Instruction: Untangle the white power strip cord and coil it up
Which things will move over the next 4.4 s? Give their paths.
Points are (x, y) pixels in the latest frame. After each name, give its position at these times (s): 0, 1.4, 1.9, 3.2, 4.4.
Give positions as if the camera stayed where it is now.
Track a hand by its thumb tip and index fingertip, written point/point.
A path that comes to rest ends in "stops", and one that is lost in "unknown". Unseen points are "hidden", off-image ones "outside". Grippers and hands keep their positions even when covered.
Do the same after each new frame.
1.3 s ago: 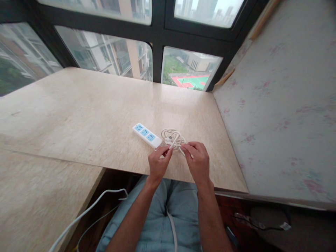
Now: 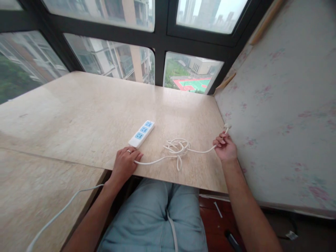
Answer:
white power strip with cord: (172, 148) (171, 143) (171, 149) (174, 138) (180, 135)
left hand: (141, 154)/(141, 155) (174, 143)/(168, 134) (174, 152)/(168, 149) (174, 145)/(173, 145) (163, 134)/(167, 135)
right hand: (223, 132)/(224, 133) (212, 161)/(212, 162) (210, 164)/(208, 164) (210, 162)/(208, 163) (204, 132)/(200, 133)

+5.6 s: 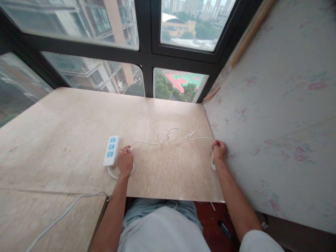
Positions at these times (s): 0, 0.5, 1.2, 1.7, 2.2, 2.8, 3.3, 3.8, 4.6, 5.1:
white power strip with cord: (162, 141) (158, 141) (161, 143) (160, 145) (158, 147) (161, 151) (161, 154) (160, 158) (156, 158) (154, 158)
left hand: (128, 151)/(130, 146) (123, 150)/(121, 144) (179, 156)/(176, 141) (177, 156)/(175, 147) (174, 153)/(171, 147) (173, 157)/(172, 155) (177, 164)/(175, 159) (181, 171)/(181, 171) (184, 169)/(183, 168) (175, 163)/(175, 162)
right hand: (214, 142)/(215, 141) (218, 143)/(220, 146) (220, 150)/(218, 148) (208, 149)/(208, 143) (196, 167)/(196, 160) (212, 169)/(206, 165) (238, 182)/(240, 169) (241, 139)/(240, 146) (192, 149)/(191, 153) (181, 163)/(177, 161)

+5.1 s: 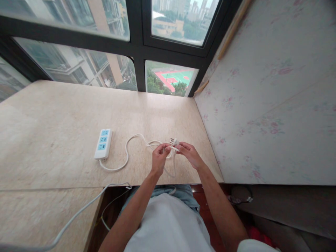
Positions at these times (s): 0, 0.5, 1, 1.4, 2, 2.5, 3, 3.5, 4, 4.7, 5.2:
white power strip with cord: (150, 144) (147, 143) (150, 143) (151, 145) (147, 148) (151, 149) (152, 146) (157, 141) (160, 144) (160, 141) (150, 137)
left hand: (171, 146)/(170, 147) (159, 140)/(158, 140) (168, 145)/(169, 143) (171, 156)/(172, 157) (139, 148)/(138, 143) (146, 148)/(145, 143) (173, 163)/(175, 162) (186, 158)/(190, 158) (152, 145)/(157, 139) (149, 139)/(144, 146) (101, 131)/(110, 139)
right hand: (177, 146)/(173, 146) (180, 154)/(176, 150) (211, 153)/(212, 150) (206, 125)/(211, 124) (204, 126)/(207, 125) (205, 130)/(206, 130) (191, 132)/(193, 130) (183, 147)/(175, 147) (168, 164)/(169, 164) (207, 135)/(205, 138) (210, 140)/(210, 144)

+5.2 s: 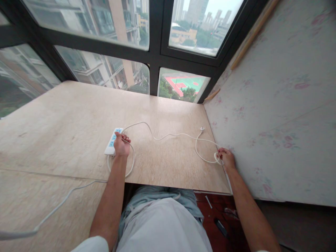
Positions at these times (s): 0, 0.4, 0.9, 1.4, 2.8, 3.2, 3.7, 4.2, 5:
white power strip with cord: (160, 139) (158, 145) (161, 148) (167, 149) (161, 151) (162, 150) (167, 148) (170, 147) (178, 145)
left hand: (117, 129)/(124, 137) (121, 131)/(126, 139) (145, 135)/(145, 140) (166, 149)/(165, 152) (120, 146)/(110, 142) (135, 141)/(126, 135) (139, 134)/(134, 129) (157, 133)/(154, 127) (181, 152)/(179, 150)
right hand: (218, 148)/(219, 151) (213, 152)/(212, 151) (192, 151)/(190, 146) (169, 158)/(167, 151) (178, 154)/(177, 152) (179, 155)/(177, 151) (185, 163)/(182, 157) (219, 158)/(222, 152) (212, 150)/(209, 147)

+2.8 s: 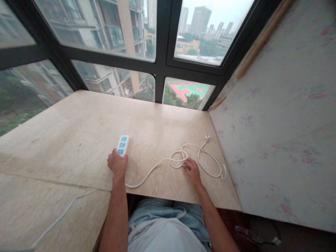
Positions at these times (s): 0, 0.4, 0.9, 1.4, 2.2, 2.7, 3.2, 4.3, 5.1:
white power strip with cord: (166, 160) (167, 159) (172, 157) (175, 156) (183, 154) (179, 157) (174, 160) (187, 173) (172, 154)
left hand: (125, 154)/(116, 149) (139, 149)/(131, 143) (144, 142)/(139, 136) (162, 141)/(159, 135) (186, 162)/(184, 159) (178, 164)/(176, 161) (169, 168)/(168, 165) (202, 162)/(200, 165) (140, 143)/(144, 148)
right hand: (184, 164)/(182, 161) (184, 164)/(182, 161) (190, 174)/(188, 167) (228, 170)/(231, 163) (220, 160)/(217, 157) (207, 144)/(205, 140) (211, 143)/(211, 144) (247, 149)/(247, 152) (240, 152)/(242, 158)

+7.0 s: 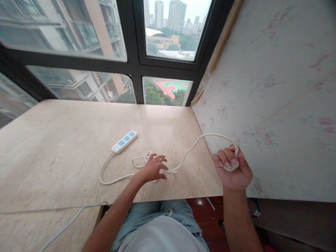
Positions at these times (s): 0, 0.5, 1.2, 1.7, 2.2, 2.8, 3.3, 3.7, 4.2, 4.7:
white power strip with cord: (158, 172) (159, 169) (150, 169) (148, 162) (162, 160) (162, 162) (165, 165) (167, 165) (163, 165) (169, 159)
left hand: (167, 177)/(167, 171) (171, 167)/(170, 167) (172, 164)/(167, 162) (178, 162)/(177, 159) (201, 161)/(200, 162) (169, 178)/(169, 169) (168, 178)/(167, 166) (178, 171)/(178, 169) (165, 169)/(167, 171) (174, 154)/(177, 160)
right hand: (239, 154)/(232, 151) (229, 155)/(222, 155) (208, 163)/(201, 160) (187, 161)/(187, 156) (188, 165)/(188, 165) (192, 170)/(192, 161) (193, 170)/(190, 162) (178, 162)/(177, 155) (188, 152)/(185, 151) (187, 150)/(186, 146)

